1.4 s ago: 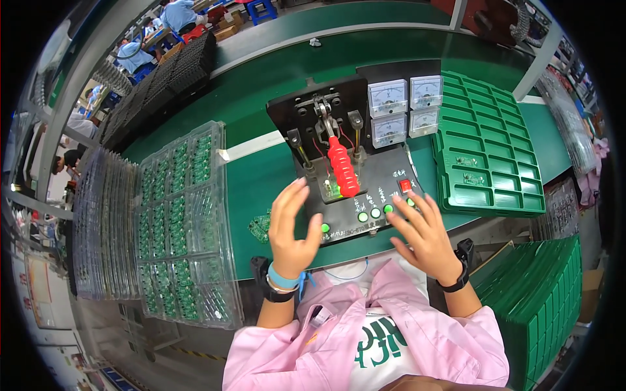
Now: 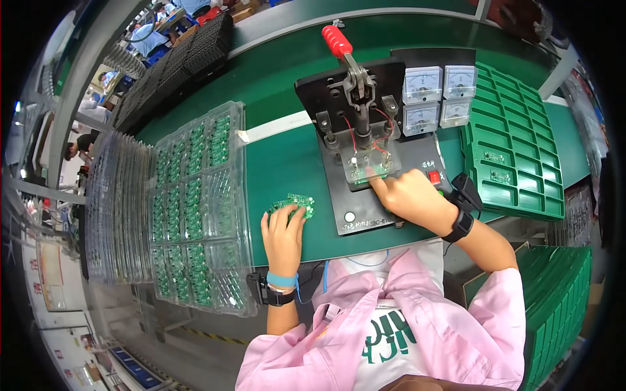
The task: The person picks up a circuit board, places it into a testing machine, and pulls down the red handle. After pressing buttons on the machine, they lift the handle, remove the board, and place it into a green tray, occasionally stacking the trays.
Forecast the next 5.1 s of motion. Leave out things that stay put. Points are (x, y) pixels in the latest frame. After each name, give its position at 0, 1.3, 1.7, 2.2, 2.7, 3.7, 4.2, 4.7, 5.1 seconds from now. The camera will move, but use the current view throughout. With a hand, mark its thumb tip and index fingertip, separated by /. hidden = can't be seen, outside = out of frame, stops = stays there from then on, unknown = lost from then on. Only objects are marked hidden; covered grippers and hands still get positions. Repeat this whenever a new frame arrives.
small green circuit board: (367, 177) (454, 197) (499, 194) stops
small green circuit board: (284, 205) (359, 172) (394, 171) (394, 171) (394, 171) (364, 176) (418, 199) (489, 137) (490, 138)
small green circuit board: hidden hidden hidden hidden hidden (285, 206) (356, 176) (360, 167) (359, 168)
left hand: (300, 220)/(299, 210) (364, 191)/(367, 179) (389, 145)/(372, 92) (341, 222)/(322, 192) (357, 203)/(343, 171) (292, 218)/(293, 207) (350, 194)/(364, 179) (364, 194)/(375, 170) (389, 225)/(371, 178)
right hand: (386, 192)/(376, 177) (460, 199)/(454, 188) (491, 210)/(499, 189) (405, 236)/(405, 213) (393, 239)/(394, 215) (382, 191)/(377, 178) (425, 200)/(425, 195) (490, 141)/(491, 135) (489, 166)/(490, 152)

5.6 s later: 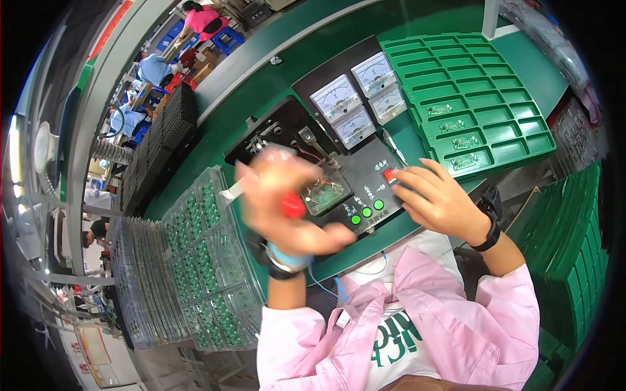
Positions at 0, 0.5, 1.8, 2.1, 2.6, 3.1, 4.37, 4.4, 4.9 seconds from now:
red clamp handle: (291, 203) (294, 198) (239, 104) stops
small green circuit board: (326, 196) (326, 196) (326, 196) (331, 196) (363, 201) (435, 97) stops
small green circuit board: hidden hidden (281, 248) (284, 239) (320, 201) (323, 195) stops
left hand: (346, 212)/(255, 149) (343, 230)/(301, 210) (283, 254)/(275, 243) (283, 249)/(283, 239) (328, 214)/(328, 203) (374, 230)/(338, 195) (334, 226)/(303, 208) (333, 222)/(303, 204) (332, 220)/(296, 203)
right hand: (411, 202)/(398, 188) (384, 233)/(370, 220) (255, 141)/(232, 114) (352, 211)/(333, 202) (376, 207)/(366, 198) (449, 95)/(442, 89) (397, 213)/(381, 199) (392, 217)/(375, 204) (380, 232)/(367, 219)

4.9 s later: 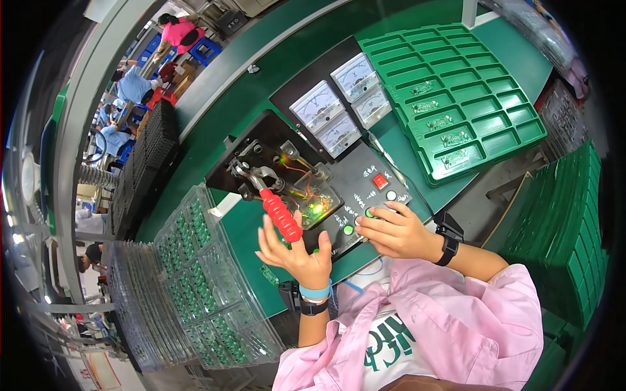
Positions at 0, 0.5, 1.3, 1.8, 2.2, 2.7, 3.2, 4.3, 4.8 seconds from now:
red clamp handle: (281, 216) (197, 111) (213, 129) stops
small green circuit board: (317, 209) (317, 209) (318, 211) (400, 166) (407, 81) stops
small green circuit board: (278, 247) (278, 247) (289, 236) (315, 203) (316, 207) (316, 207) (316, 207) (327, 201) (363, 187)
small green circuit board: (269, 275) (269, 275) (269, 275) (269, 275) (269, 275) (269, 275) (269, 275) (279, 267) (322, 213)
left hand: (323, 232)/(285, 218) (291, 241)/(266, 231) (279, 248)/(277, 237) (326, 220)/(325, 205) (324, 223)/(300, 197) (312, 243)/(300, 234) (329, 228)/(295, 211) (277, 276)/(271, 264) (321, 236)/(322, 219)
right hand: (374, 238)/(360, 227) (218, 185)/(192, 172) (343, 215)/(326, 202) (411, 169)/(409, 167) (421, 75)/(417, 70) (399, 196)/(381, 182) (375, 243)/(358, 230) (352, 207)/(337, 200) (383, 181)/(370, 178)

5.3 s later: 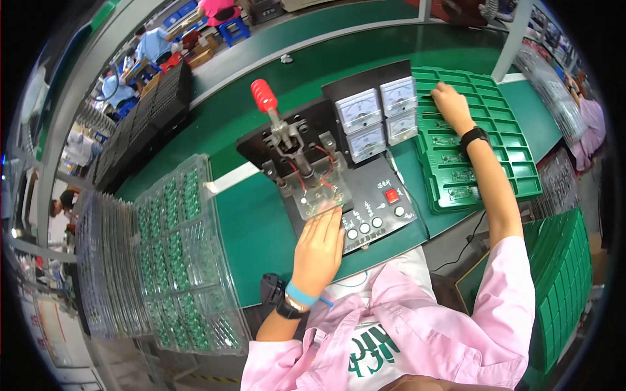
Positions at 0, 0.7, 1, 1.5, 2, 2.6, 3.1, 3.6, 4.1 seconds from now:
small green circuit board: (328, 204) (329, 203) (329, 203) (329, 203) (329, 203) (335, 196) (390, 199) (426, 74) (432, 86)
bunch of green circuit boards: hidden hidden hidden hidden (190, 327) (190, 327) (195, 308) (194, 322) (193, 324)
left hand: (337, 230)/(340, 210) (331, 236)/(308, 213) (337, 239)/(310, 213) (322, 232)/(302, 200) (287, 271)/(254, 242) (201, 347)/(179, 327) (203, 329)/(188, 292) (206, 338)/(191, 316) (204, 335)/(186, 316)
right hand: (439, 95)/(435, 91) (409, 217)/(395, 205) (381, 244)/(373, 231) (366, 251)/(357, 232) (310, 163)/(296, 117) (355, 202)/(338, 191) (402, 195)/(394, 191) (434, 82)/(430, 79) (473, 102)/(457, 91)

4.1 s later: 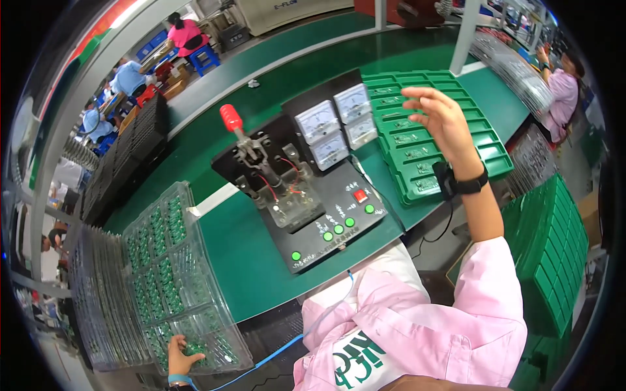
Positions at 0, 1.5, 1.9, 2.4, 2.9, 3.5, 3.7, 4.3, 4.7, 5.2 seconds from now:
bunch of green circuit boards: (192, 349) (256, 280) (254, 253) stops
left hand: (204, 359)/(184, 341) (261, 284)/(257, 274) (278, 279)/(269, 263) (421, 292)/(425, 269) (431, 303)/(441, 277) (415, 296)/(426, 273) (413, 296)/(424, 276) (410, 301)/(418, 282) (354, 316)/(360, 291) (163, 313)/(153, 302)
right hand: (423, 98)/(408, 91) (375, 261)/(374, 254) (394, 259)/(391, 256) (410, 258)/(408, 254) (474, 218)/(468, 215) (453, 240)/(424, 214) (412, 236)/(410, 207) (445, 214)/(436, 216) (438, 250)/(427, 253) (377, 276)/(375, 274)

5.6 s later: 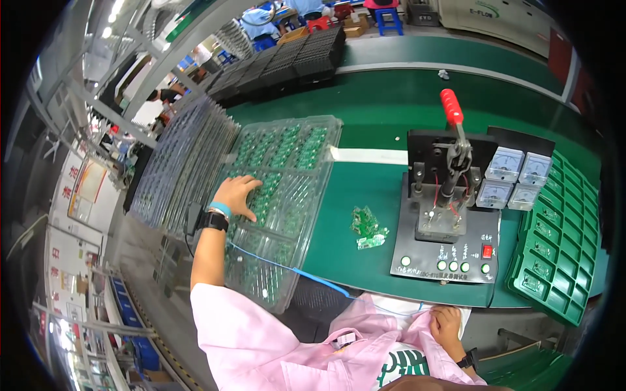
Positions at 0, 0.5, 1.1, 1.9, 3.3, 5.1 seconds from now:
bunch of green circuit boards: (264, 197) (270, 190) (264, 204) (368, 250) (366, 231) hidden
left hand: (250, 222)/(260, 181) (260, 211)/(274, 171) (266, 213)/(263, 200) (362, 261)/(366, 249) (297, 171)/(311, 137) (295, 157)/(302, 150)
right hand: (434, 318)/(433, 313) (436, 318)/(436, 314) (436, 316)/(435, 312) (432, 318)/(433, 313) (433, 318)/(432, 311) (424, 310)/(426, 308)

